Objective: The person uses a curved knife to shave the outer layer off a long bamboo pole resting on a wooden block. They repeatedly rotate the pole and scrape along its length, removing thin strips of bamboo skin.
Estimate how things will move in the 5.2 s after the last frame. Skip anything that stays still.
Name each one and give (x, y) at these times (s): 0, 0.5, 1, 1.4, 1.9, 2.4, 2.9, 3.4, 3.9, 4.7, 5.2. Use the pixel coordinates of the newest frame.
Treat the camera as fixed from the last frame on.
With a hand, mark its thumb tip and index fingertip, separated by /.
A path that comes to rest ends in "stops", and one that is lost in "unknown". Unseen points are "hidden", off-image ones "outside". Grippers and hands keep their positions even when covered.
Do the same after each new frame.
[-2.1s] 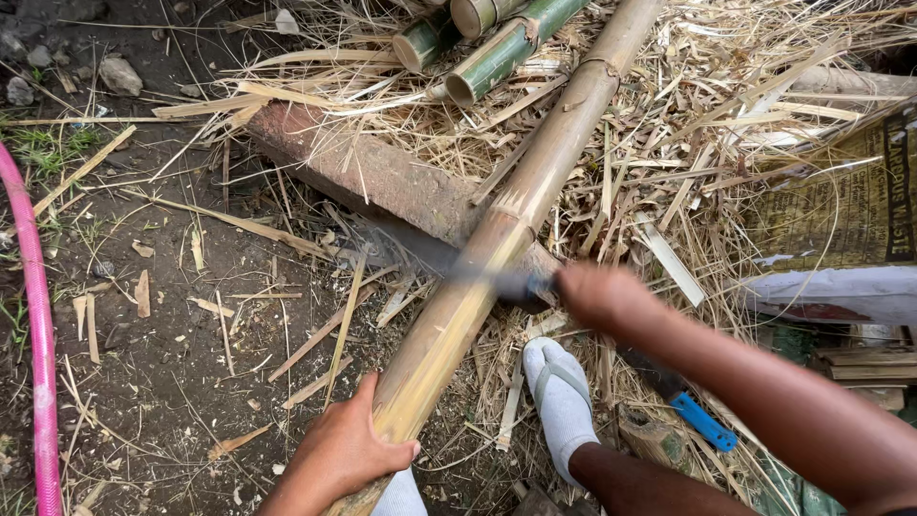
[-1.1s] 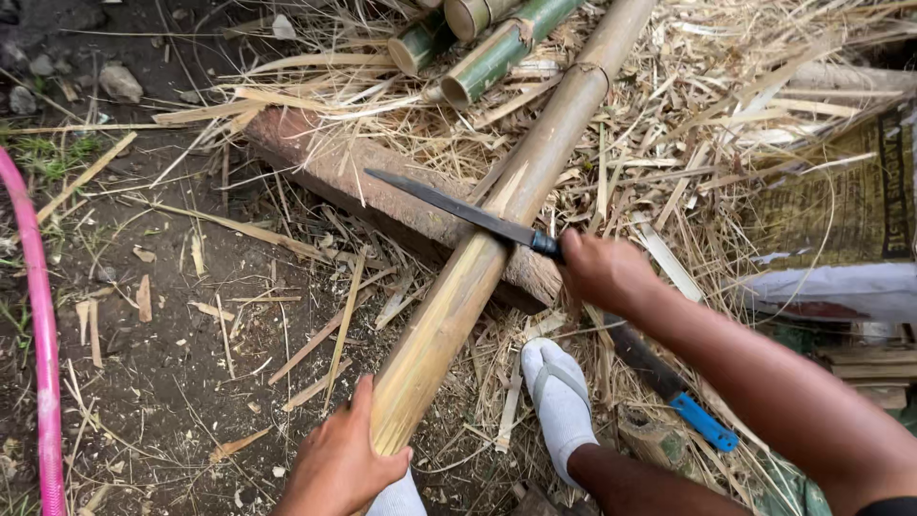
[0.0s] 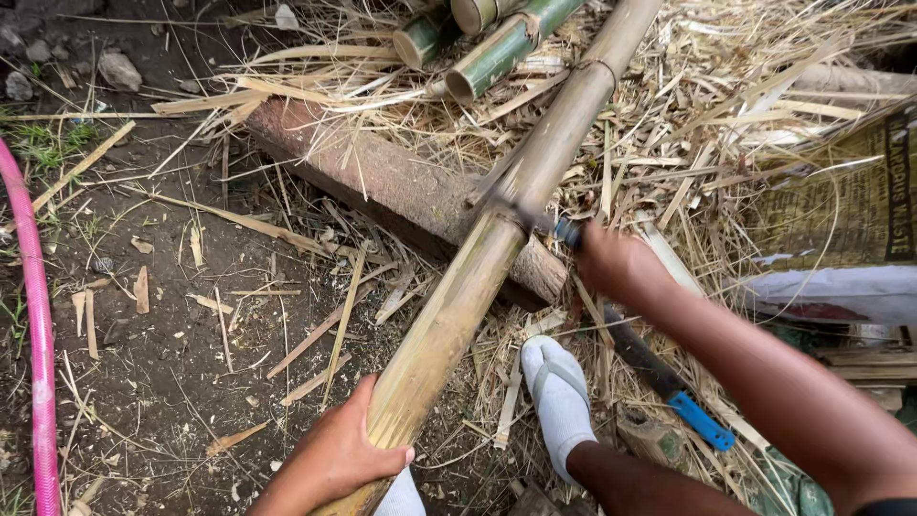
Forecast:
long bamboo pole: (491, 251) (498, 244) (500, 234) (488, 239) (494, 245) (492, 243) (492, 246) (492, 242) (495, 228) (526, 225) (501, 263)
curved knife with shiny blade: (523, 215) (537, 182) (548, 178) (412, 380) (514, 201) (555, 160) (483, 224) (454, 253) (559, 169) (516, 246) (481, 236)
left hand: (409, 459)/(368, 379) (412, 453)/(379, 378) (413, 450)/(374, 377) (403, 466)/(370, 397) (410, 461)/(364, 383) (413, 458)/(383, 389) (394, 455)/(386, 392) (411, 422)/(391, 363) (379, 476)/(356, 399) (410, 438)/(367, 373) (404, 436)/(361, 380)
right hand: (581, 261)/(595, 260) (589, 252)/(609, 261) (607, 238)/(629, 236) (520, 351)/(549, 343) (560, 254)/(584, 262) (577, 226)/(601, 238) (554, 267)/(579, 275) (538, 295)/(565, 297) (594, 235)/(619, 242) (591, 307)/(607, 276) (555, 325)/(575, 330)

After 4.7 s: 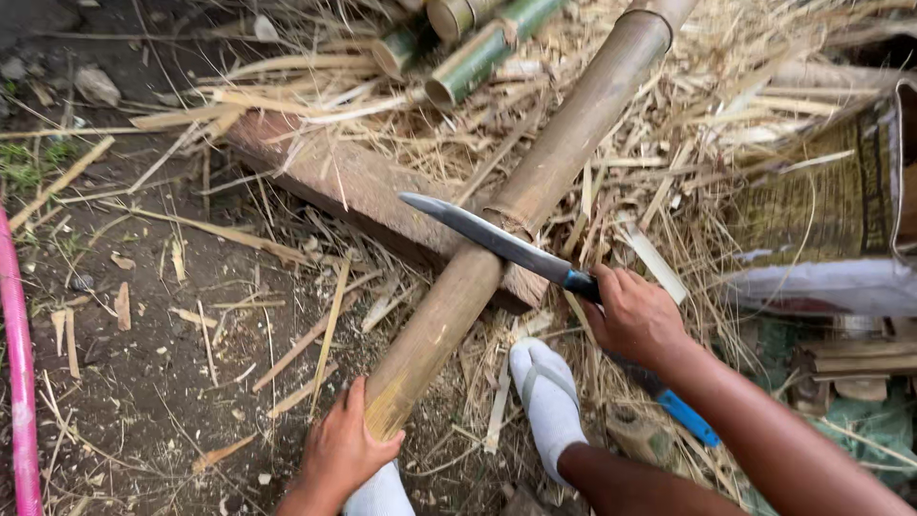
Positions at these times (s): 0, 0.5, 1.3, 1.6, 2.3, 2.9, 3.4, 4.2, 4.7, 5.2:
long bamboo pole: (513, 222) (489, 260) (490, 252) (504, 243) (494, 247) (499, 243) (488, 255) (494, 246) (477, 253) (481, 253)
curved knife with shiny blade: (502, 244) (467, 235) (507, 186) (475, 254) (615, 101) (416, 359) (482, 210) (647, 94) (496, 171) (443, 283)
left hand: (401, 438)/(356, 375) (395, 437)/(350, 382) (400, 423)/(355, 369) (402, 425)/(356, 373) (397, 429)/(353, 377) (397, 425)/(353, 369) (399, 422)/(358, 368) (400, 426)/(359, 370) (395, 417)/(346, 372) (393, 419)/(344, 373)
right hand: (578, 303)/(593, 272) (543, 322)/(564, 326) (574, 262)/(599, 273) (568, 301)/(586, 310) (623, 203)/(643, 223) (533, 337)/(552, 326) (551, 287)/(576, 296) (653, 185)/(675, 203) (549, 261)/(574, 271) (534, 317)/(559, 320)

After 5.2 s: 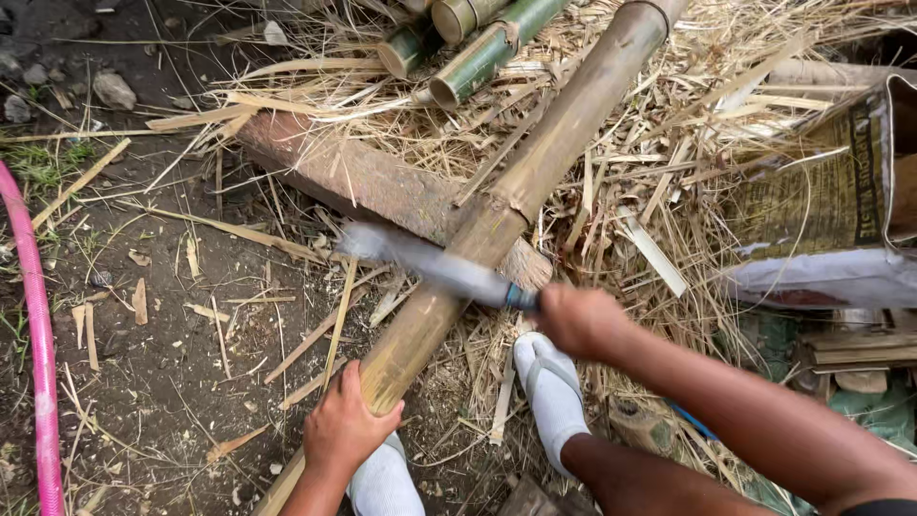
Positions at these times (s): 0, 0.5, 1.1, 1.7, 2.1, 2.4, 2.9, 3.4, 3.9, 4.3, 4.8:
long bamboo pole: (484, 241) (467, 256) (518, 244) (528, 253) (535, 252) (517, 248) (489, 259) (484, 274) (497, 241) (475, 259) (473, 244)
curved knife with shiny blade: (447, 269) (467, 234) (566, 156) (436, 377) (461, 308) (681, 87) (427, 348) (459, 263) (541, 143) (499, 163) (608, 87)
left hand: (398, 403)/(349, 358) (397, 400)/(350, 354) (413, 448)/(367, 390) (428, 453)/(386, 397) (430, 454)/(388, 398) (419, 460)/(377, 398) (413, 414)/(366, 364) (415, 412)/(367, 363) (407, 410)/(365, 353) (399, 409)/(359, 348) (394, 404)/(359, 339)
right hand: (538, 302)/(562, 306) (579, 246)/(600, 248) (611, 238)/(635, 238) (547, 348)/(571, 342) (562, 321)/(590, 322) (688, 167)/(717, 180) (520, 345)/(549, 339) (546, 301)/(576, 305) (571, 233)/(596, 249) (548, 249)/(578, 252) (624, 168)/(651, 183)

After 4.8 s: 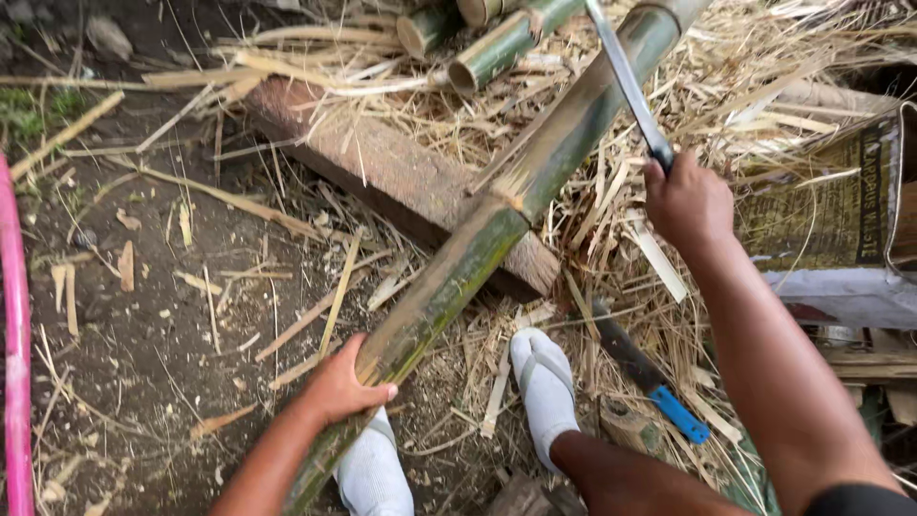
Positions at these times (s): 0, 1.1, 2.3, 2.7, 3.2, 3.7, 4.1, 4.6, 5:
long bamboo pole: (484, 236) (518, 261) (496, 252) (496, 270) (498, 261) (491, 263) (518, 268) (517, 265) (514, 262)
curved knife with shiny blade: (630, 89) (449, 367) (541, 168) (486, 232) (469, 244) (443, 307) (561, 175) (448, 379) (449, 380)
left hand: (398, 391)/(364, 326) (437, 430)/(404, 367) (430, 416)/(391, 352) (435, 427)/(411, 372) (429, 427)/(406, 367) (420, 412)/(410, 362) (453, 429)/(426, 354) (442, 428)/(401, 375) (442, 426)/(403, 370)
right hand: (641, 170)/(665, 187) (551, 342)/(578, 341) (590, 248)/(618, 262) (554, 301)/(578, 303) (560, 288)/(582, 303) (539, 306)/(565, 309) (622, 237)/(647, 221) (544, 352)/(566, 341) (540, 349)/(567, 343)

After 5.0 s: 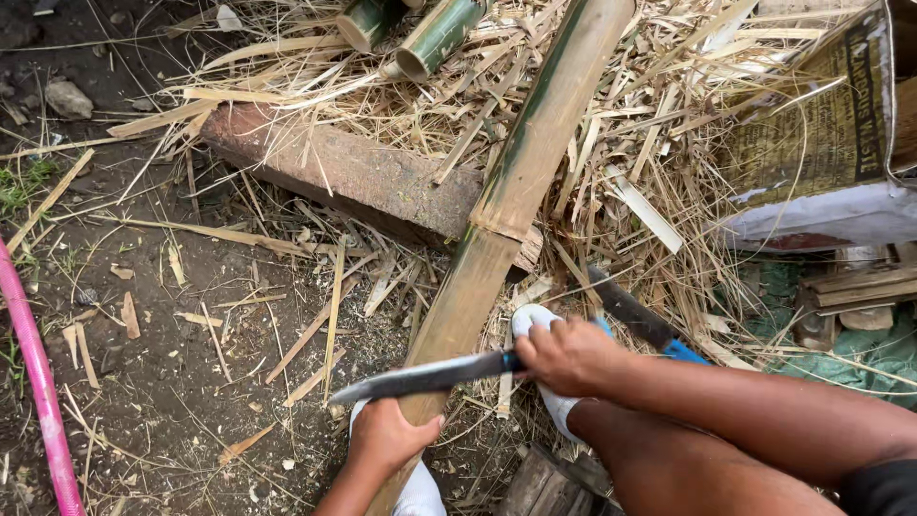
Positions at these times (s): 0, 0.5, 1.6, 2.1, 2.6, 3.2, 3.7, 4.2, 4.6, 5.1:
long bamboo pole: (490, 247) (481, 257) (468, 241) (458, 248) (458, 245) (441, 270) (457, 278) (462, 279) (461, 277) (476, 254)
curved knife with shiny blade: (437, 376) (472, 193) (421, 286) (450, 209) (536, 128) (509, 209) (428, 352) (435, 255) (481, 148) (425, 292)
left hand: (440, 420)/(397, 371) (435, 424)/(395, 373) (407, 415)/(399, 363) (420, 414)/(375, 350) (389, 458)/(344, 389) (397, 365)/(377, 322) (421, 430)/(388, 380) (424, 429)/(385, 382) (423, 425)/(387, 378) (432, 430)/(380, 378)
right hand: (523, 331)/(550, 321) (539, 247)/(571, 253) (521, 298)/(545, 297) (525, 267)/(553, 270) (584, 201)/(611, 206) (581, 260)/(601, 243) (527, 336)/(543, 320) (524, 284)/(544, 277) (573, 207)/(585, 208) (516, 304)/(546, 294)

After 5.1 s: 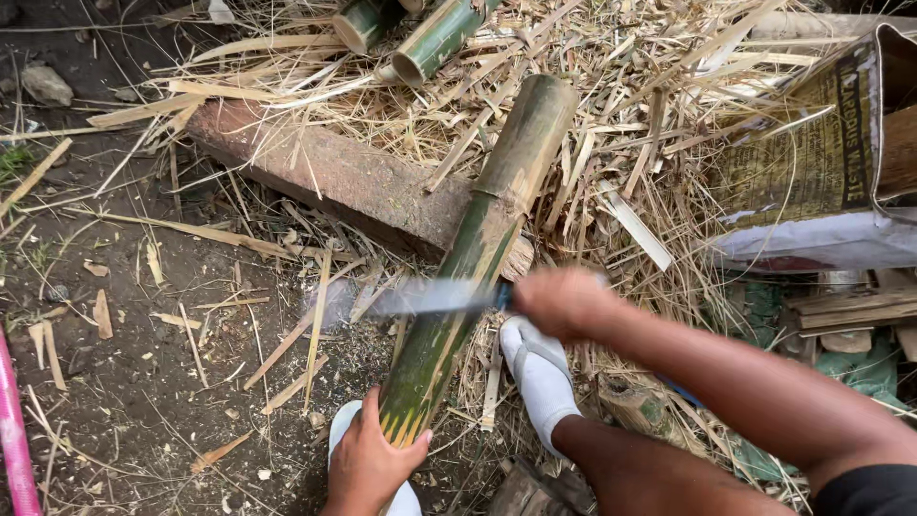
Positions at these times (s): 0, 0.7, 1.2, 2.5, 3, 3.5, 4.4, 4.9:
long bamboo pole: (474, 261) (483, 267) (476, 273) (470, 286) (465, 291) (463, 295) (471, 287) (461, 293)
curved knife with shiny blade: (423, 297) (428, 318) (420, 378) (461, 217) (477, 189) (471, 194) (470, 235) (422, 328)
left hand: (423, 438)/(372, 383) (429, 435)/(377, 383) (427, 432)/(377, 380) (427, 444)/(377, 386) (420, 443)/(375, 385) (414, 440)/(389, 381) (433, 454)/(378, 382) (422, 441)/(379, 371)
right hand: (514, 313)/(544, 304) (535, 286)/(563, 292) (522, 309)/(553, 313) (543, 273)/(567, 278) (532, 271)/(561, 263) (543, 237)/(573, 233) (544, 273)/(573, 281) (521, 309)/(549, 304)

